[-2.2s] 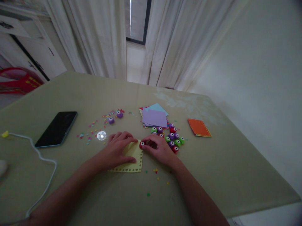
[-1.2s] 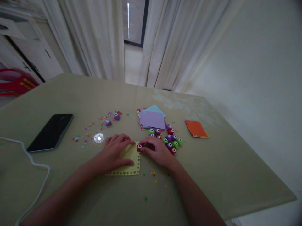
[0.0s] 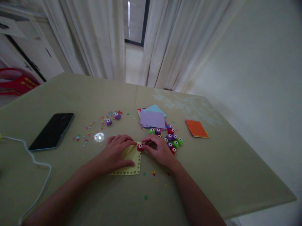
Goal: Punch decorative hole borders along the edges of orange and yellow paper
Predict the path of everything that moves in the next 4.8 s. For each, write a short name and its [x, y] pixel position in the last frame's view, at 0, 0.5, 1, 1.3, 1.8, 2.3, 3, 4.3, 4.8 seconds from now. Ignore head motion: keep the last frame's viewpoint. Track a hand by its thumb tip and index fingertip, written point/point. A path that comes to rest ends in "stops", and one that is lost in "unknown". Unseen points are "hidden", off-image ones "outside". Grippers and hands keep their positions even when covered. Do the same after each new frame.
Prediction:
left hand: [134, 163]/[136, 146] [134, 161]/[137, 146] [136, 150]/[139, 145] [136, 148]/[140, 144] [138, 152]/[138, 145] [136, 156]/[137, 147] [137, 156]/[138, 147] [140, 149]/[140, 148] [139, 152]/[138, 138]

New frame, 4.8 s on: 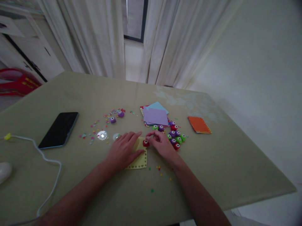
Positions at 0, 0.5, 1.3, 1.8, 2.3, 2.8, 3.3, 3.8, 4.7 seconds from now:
red mini craft punch: [146, 143] [155, 138] [157, 136] [158, 135] [158, 135] [158, 135] [158, 135] [158, 135] hidden
purple mini craft punch: [113, 121] [113, 121] [116, 127] [146, 142] [145, 143] [146, 147] [146, 149] [147, 150] [148, 142]
left hand: [143, 149]/[142, 135] [142, 153]/[140, 141] [119, 128]/[119, 123] [144, 147]/[151, 138] [148, 155]/[147, 134] [146, 157]/[148, 138] [146, 158]/[148, 139] [146, 158]/[149, 139] [146, 151]/[145, 133]
right hand: [146, 138]/[146, 138] [153, 137]/[152, 136] [151, 136]/[149, 135] [140, 144]/[140, 142] [139, 154]/[141, 139] [140, 154]/[142, 145] [140, 155]/[141, 145] [140, 156]/[141, 145] [141, 148]/[144, 137]

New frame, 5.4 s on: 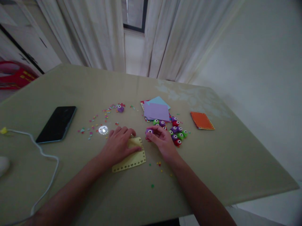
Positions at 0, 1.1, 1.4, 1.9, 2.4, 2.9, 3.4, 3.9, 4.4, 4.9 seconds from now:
yellow paper sheet with punched border: [130, 156] [134, 167] [134, 168] [132, 169] [131, 162] [133, 171] [136, 161] [136, 163] [135, 162] [133, 162]
purple mini craft punch: [149, 132] [145, 135] [143, 138] [141, 141] [143, 139] [142, 140] [147, 134] [149, 131] [149, 133] [146, 137]
left hand: [140, 147]/[134, 138] [143, 146]/[138, 140] [144, 146]/[138, 140] [143, 146]/[136, 139] [141, 142]/[135, 136] [146, 148]/[137, 142] [143, 144]/[141, 142] [143, 138]/[141, 145] [142, 137]/[139, 143] [142, 139]/[138, 143]
right hand: [146, 133]/[147, 130] [142, 140]/[146, 132] [140, 144]/[143, 134] [138, 148]/[139, 136] [140, 146]/[141, 135] [138, 146]/[140, 137] [142, 139]/[146, 131] [148, 134]/[148, 127] [147, 139]/[148, 130] [143, 143]/[143, 133]

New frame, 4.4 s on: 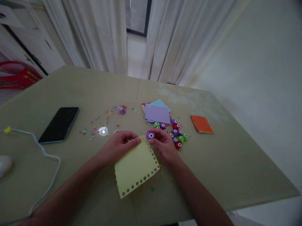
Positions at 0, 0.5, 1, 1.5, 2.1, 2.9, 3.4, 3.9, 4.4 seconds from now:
yellow paper sheet with punched border: [135, 164] [134, 164] [132, 162] [131, 163] [129, 162] stops
purple mini craft punch: [150, 136] [147, 139] [143, 143] stops
left hand: [143, 139]/[140, 145] [143, 142]/[139, 145] [142, 140]/[140, 145] [139, 141]/[139, 144] [139, 154]/[137, 145] stops
right hand: [148, 141]/[149, 132] [144, 146]/[144, 135] [141, 147]/[143, 137] [141, 146]/[139, 141] [144, 143]/[139, 139] stops

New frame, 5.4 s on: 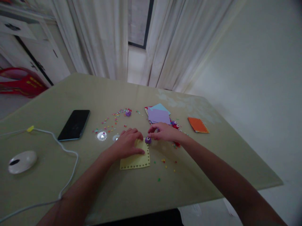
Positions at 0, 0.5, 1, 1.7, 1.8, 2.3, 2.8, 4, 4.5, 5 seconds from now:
yellow paper sheet with punched border: [135, 156] [135, 153] [135, 153] [135, 152] [135, 152] [135, 153] [135, 153] [134, 151] [134, 151] [129, 153]
purple mini craft punch: [148, 140] [148, 140] [148, 140] [148, 140] [149, 140] [148, 140] hidden [154, 131] [156, 128] hidden
left hand: [144, 152]/[142, 142] [143, 151]/[143, 141] [143, 150]/[143, 140] [143, 151]/[143, 140] [142, 151]/[143, 141] [143, 150]/[144, 140] [142, 151]/[144, 141] [142, 148]/[141, 137] [141, 146]/[138, 138] [139, 138]/[139, 138]

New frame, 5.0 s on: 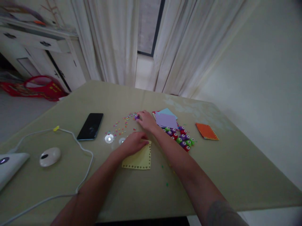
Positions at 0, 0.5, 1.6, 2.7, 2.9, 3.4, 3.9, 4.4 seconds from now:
yellow paper sheet with punched border: [138, 156] [139, 159] [145, 160] [158, 132] [159, 132] [152, 129] stops
purple mini craft punch: [137, 117] [135, 124] [158, 142] [176, 130] [176, 130] [167, 132] [170, 128] [170, 128]
left hand: [147, 142]/[147, 141] [150, 144]/[150, 145] [154, 143]/[153, 144] [154, 132]/[149, 127] [159, 135]/[155, 129] [154, 132]/[148, 128] stops
right hand: [138, 119]/[137, 116] [147, 128]/[142, 120] [156, 144]/[157, 140] [173, 129]/[175, 131] [173, 129]/[175, 131] [164, 133]/[167, 131] [169, 131]/[170, 125] [169, 131]/[171, 126]

